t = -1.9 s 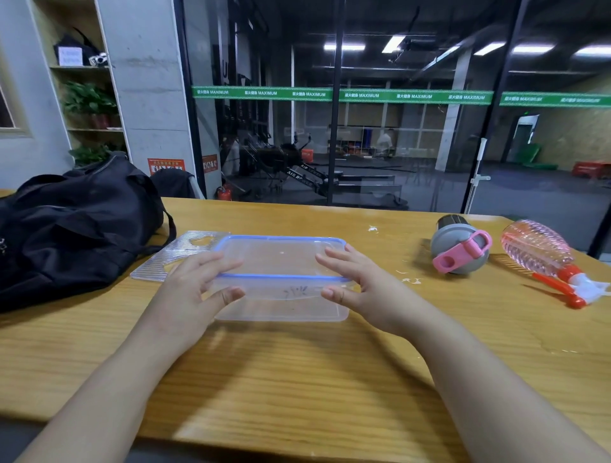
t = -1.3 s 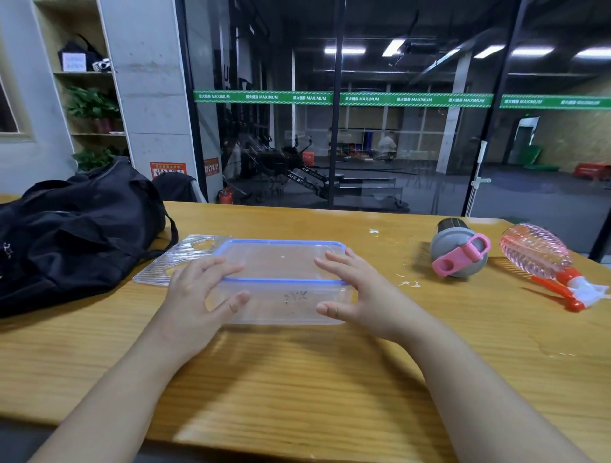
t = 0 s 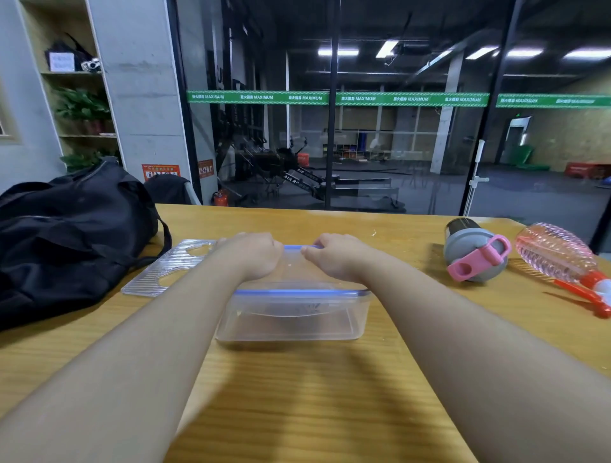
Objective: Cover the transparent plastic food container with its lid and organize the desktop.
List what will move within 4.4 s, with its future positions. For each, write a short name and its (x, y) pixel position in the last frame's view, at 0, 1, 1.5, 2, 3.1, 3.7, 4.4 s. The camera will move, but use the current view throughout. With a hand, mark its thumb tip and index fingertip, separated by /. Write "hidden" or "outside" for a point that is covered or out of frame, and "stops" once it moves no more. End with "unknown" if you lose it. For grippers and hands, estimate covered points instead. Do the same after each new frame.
clear plastic food container with blue-rimmed lid: (292, 296) (284, 293) (288, 296) (290, 294) (185, 302) (69, 338) (20, 334)
left hand: (272, 236)/(269, 248) (233, 253)/(244, 234) (246, 267)/(253, 236) (274, 267)/(274, 279) (269, 287)/(263, 249) (192, 300)/(208, 244) (176, 289)/(173, 230)
right hand: (303, 244)/(314, 246) (338, 256)/(339, 236) (329, 262)/(335, 238) (342, 253)/(347, 237) (317, 272)/(320, 257) (317, 280)/(318, 270) (321, 279)/(319, 271)

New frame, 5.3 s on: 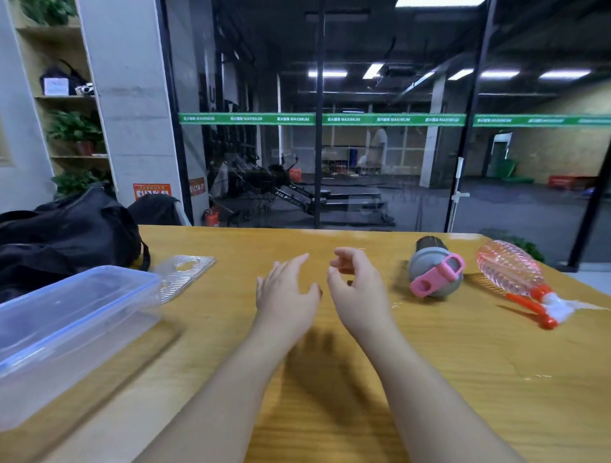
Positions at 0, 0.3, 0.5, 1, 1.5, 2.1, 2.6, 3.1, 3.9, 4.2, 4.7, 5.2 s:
shaker bottle with gray and pink lid: (434, 266) (434, 266) (434, 266) (427, 260) (431, 264) (438, 258) (346, 239) (299, 237) (210, 246) (204, 236) (185, 241) (185, 241)
left hand: (312, 277)/(306, 246) (327, 251)/(324, 223) (316, 264)/(316, 242) (304, 266)/(302, 248) (306, 266)/(303, 249) (310, 270)/(307, 253) (323, 283)/(319, 228) (293, 273)/(280, 208) (227, 247)/(176, 219) (226, 254)/(214, 234) (237, 268)/(218, 245) (305, 286)/(300, 254)
right hand: (329, 265)/(331, 248) (379, 246)/(393, 225) (403, 249)/(413, 229) (412, 268)/(447, 249) (419, 269)/(457, 264) (432, 259)/(459, 252) (365, 233)/(367, 237) (312, 217)/(310, 234) (247, 235)/(255, 229) (280, 238)/(279, 238) (314, 254)/(314, 253) (379, 253)/(387, 237)

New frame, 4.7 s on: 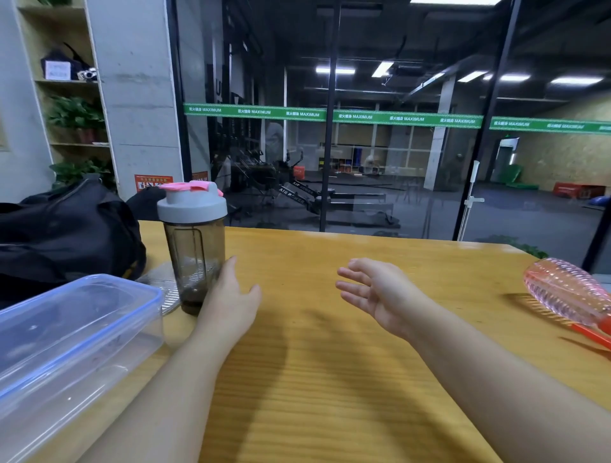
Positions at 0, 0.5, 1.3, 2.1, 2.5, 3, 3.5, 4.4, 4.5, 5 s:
pink ribbed spray bottle: (572, 297) (572, 297) (571, 294) (498, 263) (358, 255) (285, 249) (261, 245) (244, 246) (236, 245) (221, 245)
left hand: (254, 280)/(231, 251) (337, 308)/(331, 267) (359, 320)/(358, 273) (356, 318)/(356, 271) (336, 309)/(328, 262) (296, 298)/(282, 243) (265, 285)/(245, 241) (254, 296)/(235, 279) stops
right hand: (347, 268)/(347, 266) (422, 269)/(430, 250) (568, 312)/outside (511, 280)/(518, 258) (369, 270)/(373, 247) (298, 248)/(281, 247) (266, 201)/(256, 224) (244, 233)/(258, 254) (241, 240)/(247, 258) (242, 238)/(229, 263)

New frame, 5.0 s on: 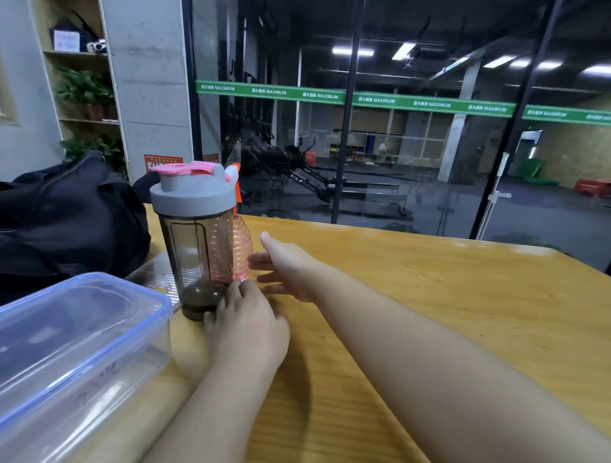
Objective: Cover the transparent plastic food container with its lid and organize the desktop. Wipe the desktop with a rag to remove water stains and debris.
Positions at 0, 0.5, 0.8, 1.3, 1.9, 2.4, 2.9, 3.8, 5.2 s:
gray striped rag: hidden hidden hidden hidden hidden outside outside (550, 391) (395, 290)
left hand: (273, 303)/(251, 280) (279, 309)/(255, 286) (355, 312)/(334, 269) (596, 442)/(541, 318) outside outside outside (446, 313)/(454, 317) (338, 267)/(325, 252)
right hand: (263, 233)/(247, 261) (335, 240)/(317, 260) (406, 254)/(385, 265) outside outside outside outside (471, 286)/(450, 281) (380, 284)/(369, 279)

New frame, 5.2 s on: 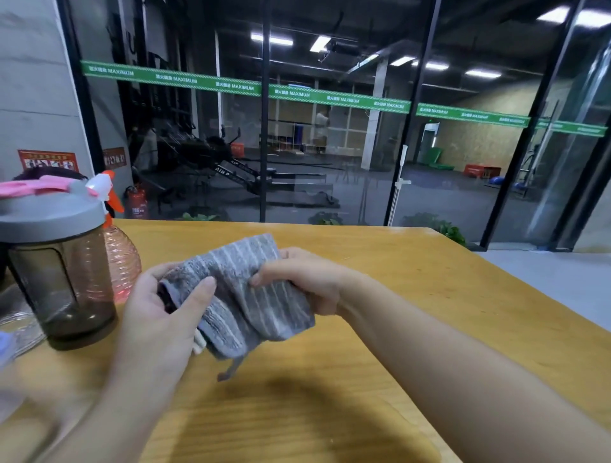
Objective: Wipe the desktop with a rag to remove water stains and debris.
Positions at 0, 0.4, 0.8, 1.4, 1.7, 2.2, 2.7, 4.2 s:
gray striped rag: (243, 296) (331, 238) (377, 211) (333, 246) (297, 253) (299, 272) (370, 220) (313, 282)
left hand: (207, 277)/(191, 264) (202, 308)/(210, 286) (215, 324)/(225, 308) (215, 313)/(221, 303) (215, 318)/(221, 305) (216, 320)/(226, 302) (217, 329)/(228, 313) (234, 336)/(244, 323)
right hand: (249, 287)/(244, 282) (344, 230)/(337, 228) (386, 218)/(382, 225) (325, 243)/(341, 242) (290, 254)/(301, 248) (297, 266)/(296, 281) (376, 215)/(377, 231) (313, 277)/(314, 297)

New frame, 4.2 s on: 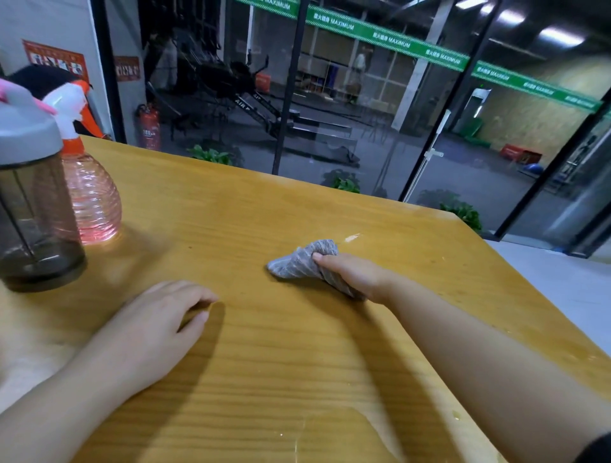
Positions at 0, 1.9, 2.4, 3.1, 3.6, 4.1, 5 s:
gray striped rag: (310, 265) (404, 229) (358, 231) (394, 232) (428, 252) (395, 233) (422, 244)
right hand: (312, 254)/(309, 275) (398, 231)/(412, 231) (357, 235)/(355, 237) (414, 216)/(406, 226) (401, 250)/(406, 244) (384, 235)/(386, 226) (453, 229)/(435, 235)

